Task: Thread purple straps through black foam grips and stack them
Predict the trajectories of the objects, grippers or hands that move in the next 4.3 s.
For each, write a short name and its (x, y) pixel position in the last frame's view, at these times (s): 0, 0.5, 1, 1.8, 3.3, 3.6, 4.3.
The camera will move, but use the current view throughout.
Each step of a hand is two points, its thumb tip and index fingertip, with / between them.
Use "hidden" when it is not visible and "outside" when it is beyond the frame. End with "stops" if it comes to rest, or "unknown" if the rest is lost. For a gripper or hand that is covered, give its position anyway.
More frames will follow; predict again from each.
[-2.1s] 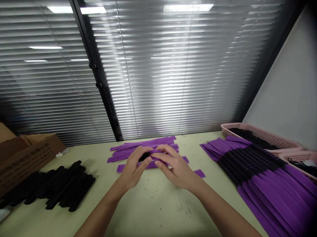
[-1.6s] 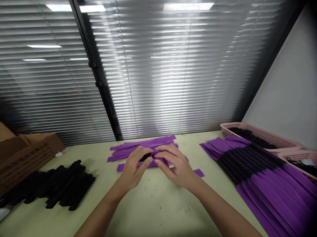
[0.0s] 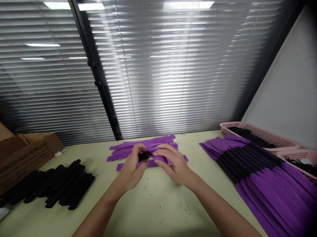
left hand: (147, 157)/(148, 150) (149, 161)/(150, 153) (149, 162)/(151, 153) (148, 162)/(150, 153) (152, 160)/(154, 151) (152, 161)/(155, 153) (147, 161)/(151, 154)

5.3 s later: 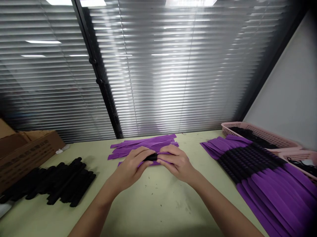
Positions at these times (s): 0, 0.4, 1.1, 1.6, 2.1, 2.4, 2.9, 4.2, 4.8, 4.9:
purple strap: (161, 156) (163, 155) (163, 155) (165, 154) (165, 155) (165, 156) (167, 155) (177, 167) (171, 194) (171, 198)
black foam grip: (150, 157) (148, 155) (153, 158) (150, 154) (150, 156) (151, 157) (150, 155) (151, 163) (146, 201) (145, 202)
left hand: (150, 162)/(157, 153) (148, 159)/(154, 150) (152, 163)/(158, 153) (149, 160)/(156, 149) (150, 161)/(157, 150) (151, 162)/(158, 151) (151, 160)/(157, 150) (155, 164)/(158, 158) (154, 194)/(155, 182) (154, 196)/(154, 183)
right hand: (159, 161)/(156, 160) (163, 160)/(157, 156) (162, 160)/(157, 161) (168, 157)/(159, 155) (169, 157)/(160, 156) (168, 158)/(159, 157) (166, 160)/(160, 155) (164, 159)/(161, 160) (152, 181)/(155, 182) (151, 181)/(156, 185)

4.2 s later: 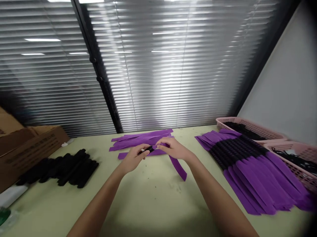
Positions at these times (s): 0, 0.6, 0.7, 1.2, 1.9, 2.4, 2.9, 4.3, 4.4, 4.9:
purple strap: (168, 153) (163, 174) (163, 177) (141, 160) (117, 161) (106, 167) (102, 172) (127, 166) (127, 170) (142, 173)
black foam grip: (146, 151) (142, 179) (141, 180) (131, 171) (127, 173) (123, 175) (122, 171) (121, 166) (124, 167) (137, 171)
left hand: (149, 151)/(152, 147) (149, 175)/(149, 167) (148, 176)/(149, 168) (129, 163)/(131, 165) (118, 160)/(122, 163) (108, 160)/(109, 163) (106, 159)/(112, 157) (94, 163)/(104, 166) (98, 163)/(107, 166) (117, 162)/(123, 167)
right hand: (157, 146)/(154, 147) (147, 165)/(150, 167) (146, 165)/(150, 169) (152, 160)/(145, 159) (133, 178)/(132, 191) (130, 185)/(132, 188) (133, 185)/(138, 185) (162, 172)/(162, 157) (152, 182)/(152, 163) (141, 181)/(145, 172)

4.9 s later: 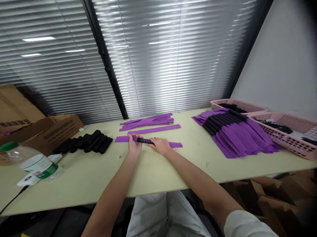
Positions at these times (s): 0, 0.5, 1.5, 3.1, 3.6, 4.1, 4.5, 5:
purple strap: (148, 142) (148, 141) (158, 141) stops
black foam grip: (145, 141) (149, 141) (159, 141) stops
left hand: (129, 133)/(134, 135) (130, 133)/(135, 135) (146, 140)/(145, 136) (133, 135)/(132, 135) (116, 136)/(116, 136) (124, 138)/(124, 135) (142, 141)/(144, 135) (149, 143)/(152, 140)
right hand: (148, 145)/(150, 141) (151, 144)/(152, 140) (183, 124)/(184, 122) unknown

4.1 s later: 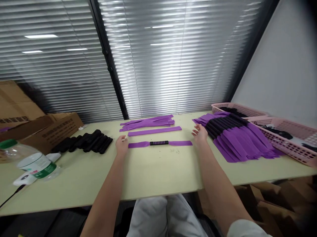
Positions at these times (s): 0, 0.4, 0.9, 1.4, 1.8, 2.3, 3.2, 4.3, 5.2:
purple strap: (159, 143) (159, 143) (160, 143) (160, 143) (160, 143) (171, 130) (247, 124) (242, 122) (241, 121)
black foam grip: (159, 143) (158, 143) (159, 143) (160, 143) (160, 143) (170, 130) (244, 120) (239, 120) (238, 119)
left hand: (125, 138)/(124, 136) (143, 142)/(144, 137) (149, 145)/(152, 141) (127, 133)/(128, 131) (111, 139)/(120, 136) (114, 138)/(122, 136) (122, 136)/(128, 136) (127, 134)/(127, 136) (128, 134)/(127, 136)
right hand: (203, 124)/(198, 125) (163, 138)/(163, 135) (161, 145)/(161, 142) (196, 121)/(187, 123) (180, 128)/(179, 129) (179, 132)/(177, 128) (245, 118)/(249, 119) (239, 121)/(245, 122) (240, 121)/(246, 122)

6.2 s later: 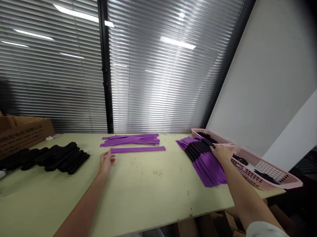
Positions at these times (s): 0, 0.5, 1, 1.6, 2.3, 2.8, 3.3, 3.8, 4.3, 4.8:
left hand: (110, 150)/(109, 153) (110, 150)/(110, 153) (111, 150)/(109, 153) (111, 151)/(110, 153) (112, 151)/(110, 152) (113, 151)/(110, 152) (115, 156)/(115, 153) (114, 157)/(113, 151) (114, 157)/(114, 151) (114, 158)/(116, 149)
right hand: (211, 147)/(215, 149) (214, 145)/(217, 147) (216, 148)/(215, 148) (214, 147)/(216, 147) (211, 145)/(214, 147) (209, 145)/(212, 144) (166, 147)/(169, 145) (161, 150)/(165, 145) stops

